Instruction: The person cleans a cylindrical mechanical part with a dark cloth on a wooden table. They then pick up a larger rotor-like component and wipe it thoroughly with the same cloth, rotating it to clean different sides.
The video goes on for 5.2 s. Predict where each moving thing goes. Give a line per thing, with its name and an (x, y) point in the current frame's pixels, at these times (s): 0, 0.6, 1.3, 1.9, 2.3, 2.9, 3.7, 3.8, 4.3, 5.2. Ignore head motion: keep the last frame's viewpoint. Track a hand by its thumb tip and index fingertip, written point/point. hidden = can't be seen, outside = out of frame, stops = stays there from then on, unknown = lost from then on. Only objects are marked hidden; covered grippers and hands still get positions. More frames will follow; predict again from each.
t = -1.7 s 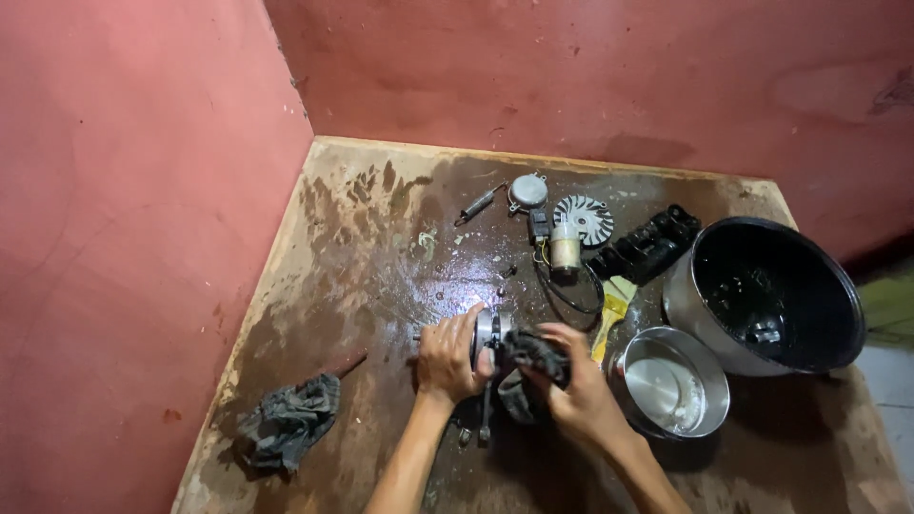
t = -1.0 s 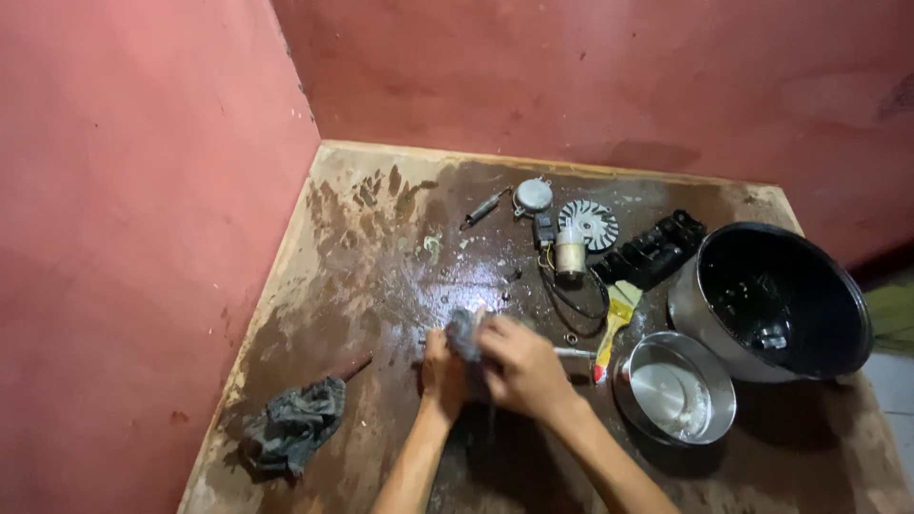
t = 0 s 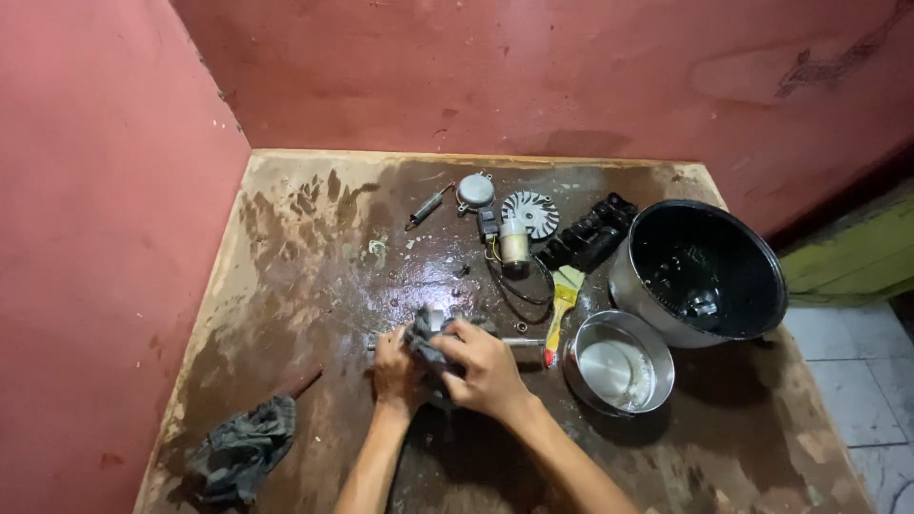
dark grey cloth: (428, 344) (434, 334) (430, 334) (426, 350) (424, 343) (435, 332) (426, 342) (436, 326) (444, 343) (460, 383)
left hand: (439, 348)/(431, 324) (436, 348)/(430, 331) (434, 344)/(427, 332) (447, 357)/(434, 318) (439, 348)/(433, 318) (440, 343)/(427, 329) (440, 350)/(435, 327) (444, 350)/(425, 336) (439, 340)/(423, 305) (440, 347)/(423, 303)
right hand: (447, 370)/(435, 344) (450, 332)/(441, 307) (446, 333)/(440, 305) (447, 365)/(434, 338) (444, 352)/(430, 323) (452, 329)/(444, 304) (449, 352)/(433, 319) (453, 325)/(446, 298) (465, 361)/(461, 340) (468, 383)/(463, 351)

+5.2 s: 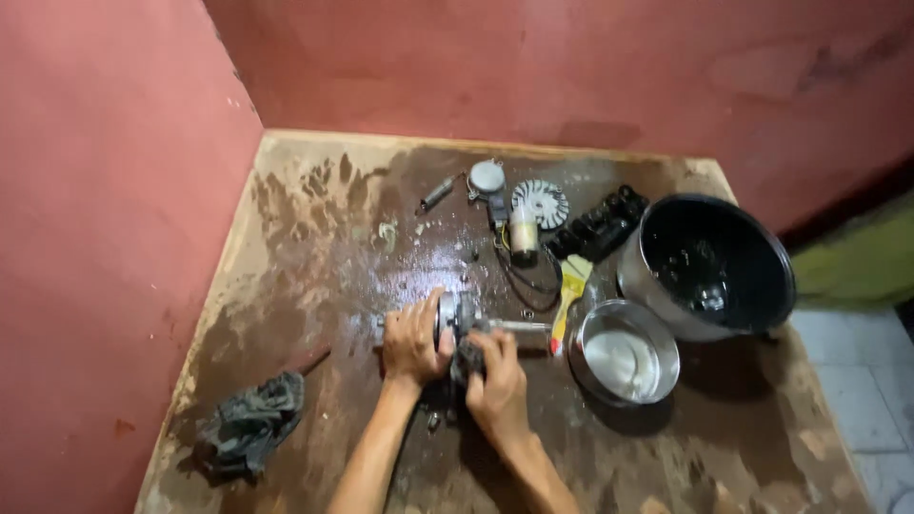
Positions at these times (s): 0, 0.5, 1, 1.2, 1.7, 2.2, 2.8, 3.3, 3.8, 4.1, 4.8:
dark grey cloth: (470, 361) (485, 351) (481, 367) (495, 341) (494, 326) (501, 324) (505, 339) (501, 327) (495, 338) (504, 320) (505, 320)
right hand: (478, 361)/(474, 330) (492, 362)/(488, 331) (484, 367)/(483, 347) (507, 318)/(515, 309) (494, 319)/(494, 305) (517, 338)/(516, 313) (517, 361)/(511, 334) (520, 336)/(516, 305) (514, 358)/(499, 314) (500, 323)/(517, 297) (507, 319)/(512, 319)

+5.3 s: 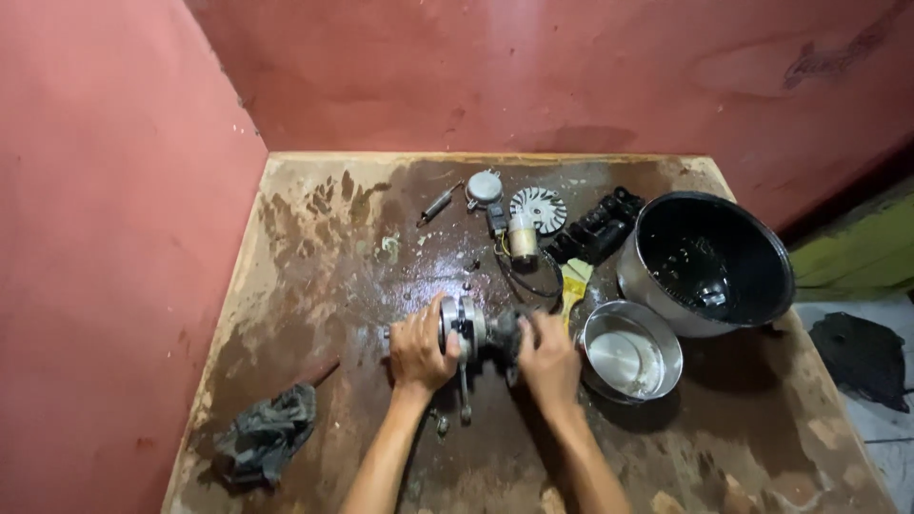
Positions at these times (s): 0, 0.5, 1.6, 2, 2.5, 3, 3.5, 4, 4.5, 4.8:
dark grey cloth: (507, 338) (506, 334) (502, 320) (486, 324) (492, 334) (522, 318) (493, 320) (488, 324) (505, 319) (492, 323)
left hand: (457, 333)/(438, 290) (468, 364)/(416, 336) (462, 368)/(459, 380) stops
right hand: (524, 323)/(528, 317) (506, 330)/(517, 322) (513, 305)/(522, 300) (488, 310)/(492, 310) (501, 312)/(508, 313) (542, 298)/(545, 293) (503, 305)/(508, 299) (493, 316)/(497, 304) (522, 305)/(530, 299) (494, 312)/(500, 304)

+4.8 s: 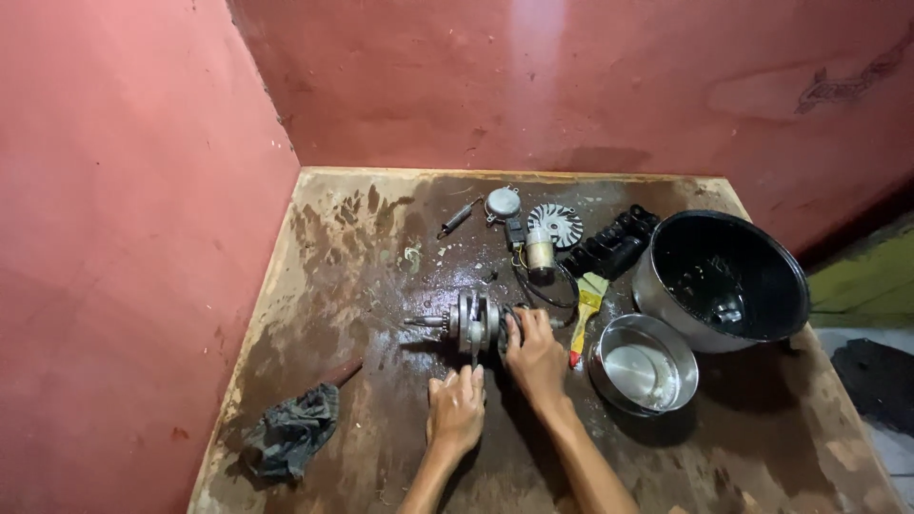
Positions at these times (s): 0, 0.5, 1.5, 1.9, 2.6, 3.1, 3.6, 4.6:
metal crankshaft with connecting rod: (474, 323) (474, 328) (482, 359) (480, 372) (478, 372) (476, 380) (480, 370) (474, 386)
dark grey cloth: (507, 331) (508, 340) (519, 370) (496, 384) (494, 391) (490, 390) (477, 401) (488, 400)
left hand: (481, 373)/(475, 386) (482, 347)/(466, 297) (486, 400)/(474, 318) (484, 412)/(465, 327) (482, 405)/(464, 329) (494, 420)/(467, 337) (473, 402)/(463, 328) (482, 426)/(465, 343)
right hand: (510, 321)/(515, 314) (512, 325)/(517, 316) (523, 357)/(530, 350) (497, 377)/(500, 364) (495, 372)/(490, 360) (472, 355)/(476, 345) (475, 396)/(473, 384) (477, 359)/(478, 353)

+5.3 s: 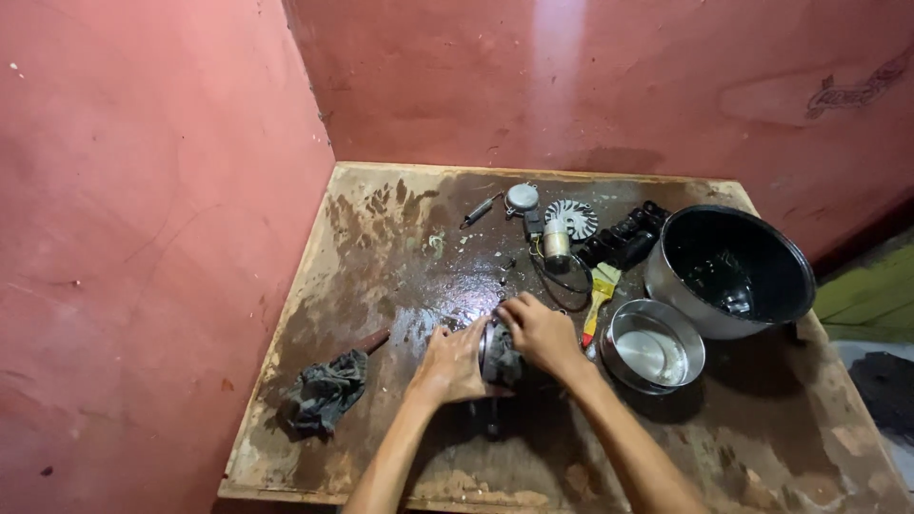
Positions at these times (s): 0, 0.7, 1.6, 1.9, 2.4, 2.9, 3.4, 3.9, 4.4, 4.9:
dark grey cloth: (504, 354) (514, 349) (525, 355) (520, 373) (523, 362) (521, 344) (520, 340) (521, 345) (521, 357) (527, 372)
right hand: (501, 316)/(505, 311) (518, 331)/(518, 317) (523, 340)/(522, 327) (531, 354)/(530, 335) (534, 342)/(535, 327) (528, 335)/(527, 322) (527, 330)/(526, 321) (526, 332)/(525, 324) (527, 337)/(527, 327) (535, 356)/(539, 342)

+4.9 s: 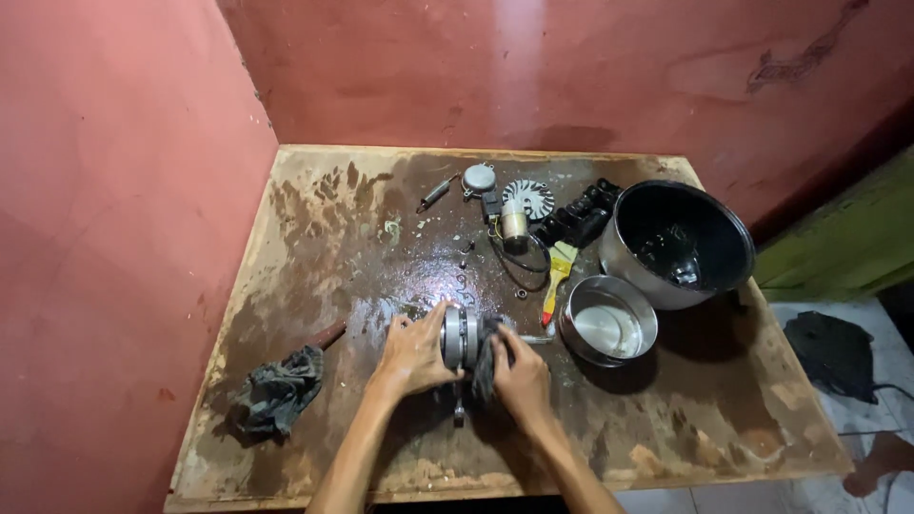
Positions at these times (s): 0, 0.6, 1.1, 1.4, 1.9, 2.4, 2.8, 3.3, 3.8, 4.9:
dark grey cloth: (488, 357) (483, 351) (498, 365) (498, 352) (515, 351) (547, 364) (528, 370) (541, 382) (493, 354) (482, 349)
left hand: (461, 378)/(444, 296) (465, 373)/(443, 292) (465, 378)/(436, 291) (440, 364)/(434, 317) (448, 339)/(437, 296) (471, 361)/(478, 313) (471, 341)/(433, 310) (469, 387)/(466, 318) (474, 357)/(449, 299) (467, 368)/(452, 299)
right hand: (496, 340)/(499, 326) (490, 333)/(487, 317) (512, 340)/(513, 322) (510, 310)/(510, 294) (537, 323)/(543, 314) (570, 334)/(574, 324) (544, 339)/(549, 330) (567, 348)/(566, 342) (506, 314)/(511, 309) (487, 326)/(490, 314)

